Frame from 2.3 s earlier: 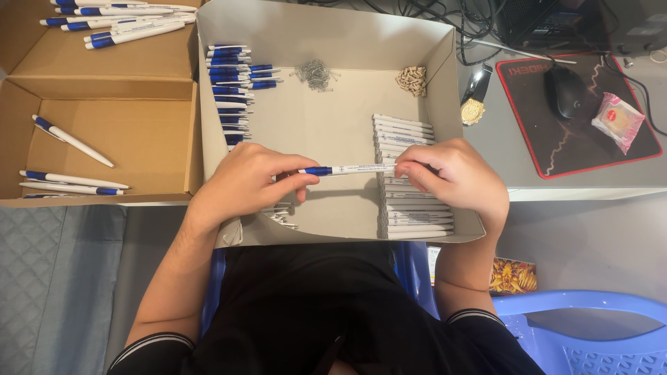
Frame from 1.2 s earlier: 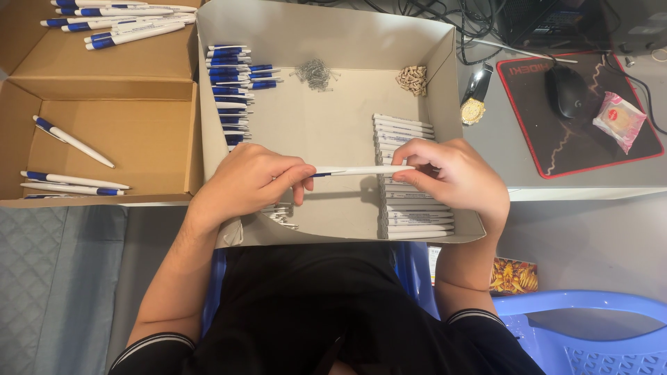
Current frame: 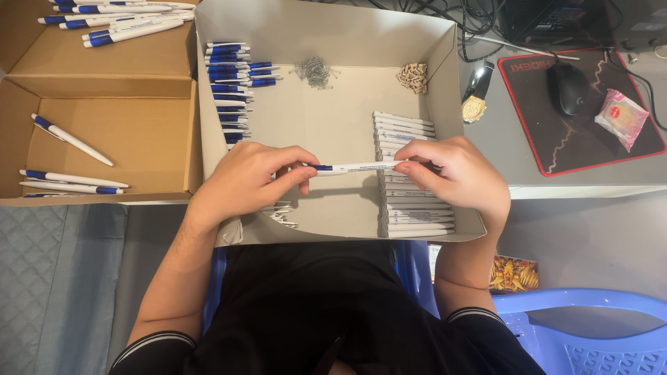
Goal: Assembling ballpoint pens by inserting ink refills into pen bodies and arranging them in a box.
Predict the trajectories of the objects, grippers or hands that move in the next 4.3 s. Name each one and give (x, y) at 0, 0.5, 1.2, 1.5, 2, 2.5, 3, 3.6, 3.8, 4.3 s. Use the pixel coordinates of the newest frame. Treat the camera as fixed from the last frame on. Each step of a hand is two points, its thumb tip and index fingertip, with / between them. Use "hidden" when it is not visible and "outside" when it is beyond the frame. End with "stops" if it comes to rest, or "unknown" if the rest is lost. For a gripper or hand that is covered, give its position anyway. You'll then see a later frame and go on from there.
blue pen top with white clicker: (317, 169) (317, 164) (303, 144) (295, 134) (290, 130) (278, 91) (272, 89) (267, 93) stops
white pen barrel: (372, 166) (374, 164) (377, 152) (379, 145) (382, 141) (377, 151) (374, 154) stops
thin white ink refill: hidden hidden (331, 147) (334, 136) (342, 129) (337, 147) (335, 150) stops
left hand: (309, 171)/(316, 174) (306, 162)/(313, 173) (295, 154)/(300, 142) (290, 141)/(295, 127) (289, 137)/(292, 123) (272, 96)/(271, 88) (245, 83)/(250, 86) (254, 170)/(257, 166) (247, 181)/(251, 177) (248, 179)/(252, 180)

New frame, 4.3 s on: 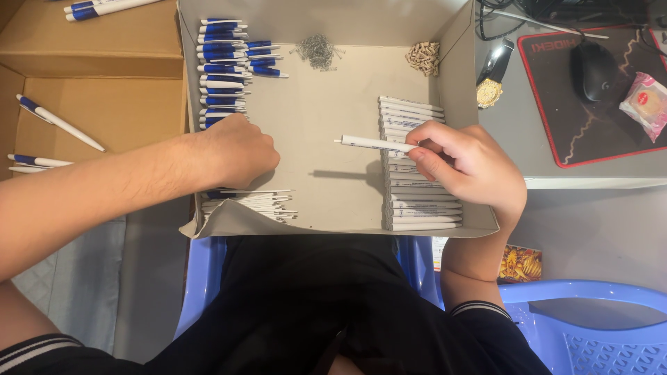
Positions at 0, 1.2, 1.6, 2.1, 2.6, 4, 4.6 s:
thin white ink refill: (338, 141) (338, 143) (338, 144) (337, 144) (338, 141) (342, 153) (351, 148)
left hand: (247, 165)/(250, 167) (234, 181)/(239, 181) (229, 178)/(232, 183) (235, 186)/(205, 187) (245, 239)/(187, 206) (226, 259)/(181, 222) (229, 264)/(196, 201)
right hand: (417, 148)/(406, 152) (417, 148)/(406, 152) (415, 148)/(407, 153) (415, 149)/(415, 152) (413, 147)/(413, 147) (411, 155)/(411, 153) (421, 157)/(422, 150)

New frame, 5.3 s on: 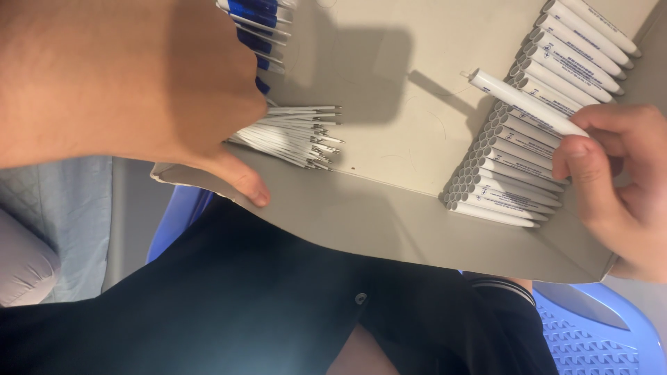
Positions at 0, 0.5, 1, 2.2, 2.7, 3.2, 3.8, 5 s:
white pen barrel: (532, 104) (532, 104) (529, 107) (528, 118) (547, 111) (547, 112) (539, 115) (560, 106)
thin white ink refill: (465, 74) (464, 75) (463, 78) (459, 86) (480, 77) (478, 79) (472, 82) (487, 67)
left hand: (263, 203)/(183, 99) (255, 159)/(181, 87) (186, 59)/(200, 101) (274, 20)/(291, 69) unknown
right hand: (576, 146)/(579, 129) (576, 143)/(582, 126) (576, 143)/(579, 126) (571, 149)/(576, 133) (593, 152)/(591, 133) (590, 151)/(592, 134) (583, 154)/(588, 134) (611, 137)/(611, 128)

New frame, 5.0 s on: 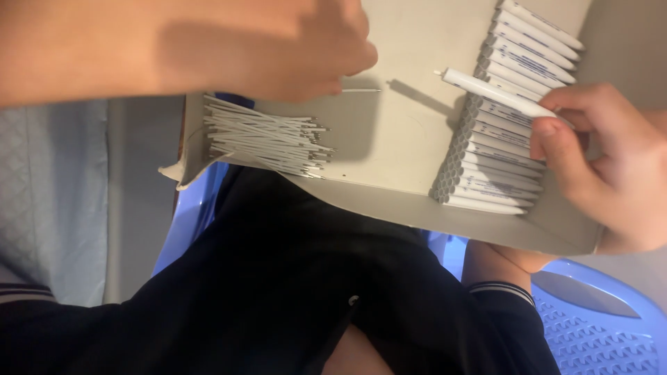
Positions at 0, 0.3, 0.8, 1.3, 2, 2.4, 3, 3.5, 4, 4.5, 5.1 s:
white pen barrel: (502, 96) (501, 103) (526, 105) (501, 107) (500, 109) (498, 109) (517, 114) (525, 84) (503, 105) (502, 124) (564, 73)
thin white ink refill: (438, 73) (429, 84) (452, 81) (427, 88) (428, 89) hidden hidden hidden (434, 85) (392, 88) (352, 100)
left hand: (336, 79)/(313, 47) (297, 67)/(290, 85) (282, 41)/(270, 48) (211, 36)/(205, 51) (233, 25)/(217, 32) (406, 125)/(444, 73) (386, 43)/(386, 97) (443, 47)/(445, 69) (367, 56)/(337, 82) (319, 64)/(286, 76) (279, 65)/(260, 74)
right hand: (546, 115)/(547, 108) (556, 115)/(548, 113) (574, 116)/(569, 117) (549, 112)/(543, 115) (549, 116)/(544, 118) (546, 128)/(546, 118) (523, 119)/(537, 108) (462, 98)/(477, 73) (465, 104)/(457, 94) (468, 118)/(467, 112) (521, 73)/(515, 68)

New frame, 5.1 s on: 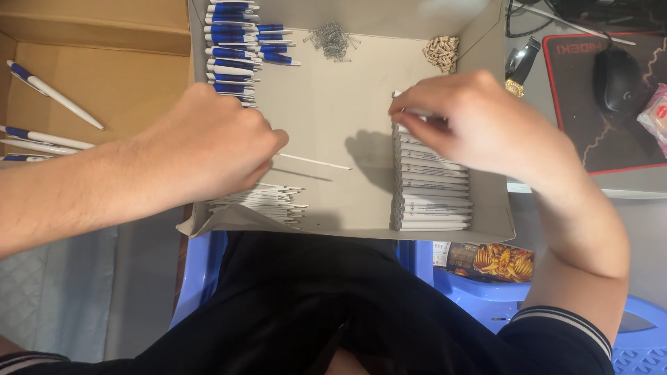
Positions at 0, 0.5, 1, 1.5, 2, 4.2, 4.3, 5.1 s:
white pen barrel: (425, 116) (442, 91) (430, 87) (399, 108) (397, 111) hidden hidden hidden
thin white ink refill: (307, 160) (273, 165) (267, 184) hidden hidden hidden hidden hidden
left hand: (251, 145)/(239, 153) (211, 139)/(208, 149) (203, 168)/(204, 172) (372, 151)/(383, 122) (378, 123)/(384, 121) (77, 14)/(68, 10) (61, 35)/(55, 26) (40, 83)/(57, 77)
right hand: (400, 120)/(398, 119) (425, 94)/(411, 92) (418, 93)/(406, 73) (391, 108)/(394, 101) (417, 88)/(407, 99) (423, 193)/(436, 193) (422, 191)/(440, 192) (420, 187)/(426, 179)

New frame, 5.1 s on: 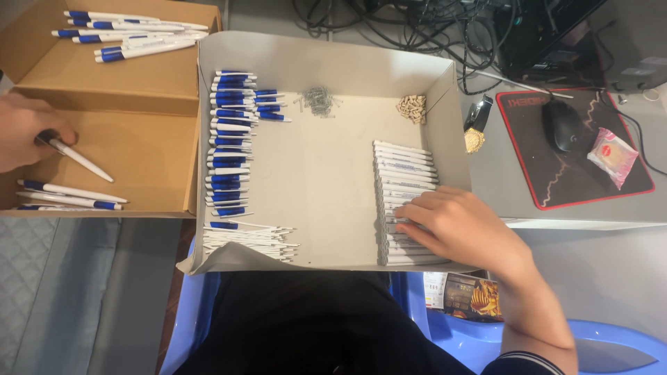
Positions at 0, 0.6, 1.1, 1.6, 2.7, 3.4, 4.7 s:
white and blue ballpoint pen: (76, 156) (85, 93) (314, 193) (336, 211) (349, 212) (358, 207) (351, 207)
left hand: (56, 146)/(73, 140) (58, 101)/(63, 88) (271, 180)/(287, 177) (292, 205)/(318, 197) (313, 222)/(331, 200) (312, 208)/(321, 211) (311, 210)/(321, 205)
right hand: (399, 227)/(404, 219) (398, 226)/(399, 220) (401, 222)/(395, 204) (395, 226)/(385, 205) (400, 211)/(399, 222) (400, 214)/(402, 217) (402, 201)/(407, 220)

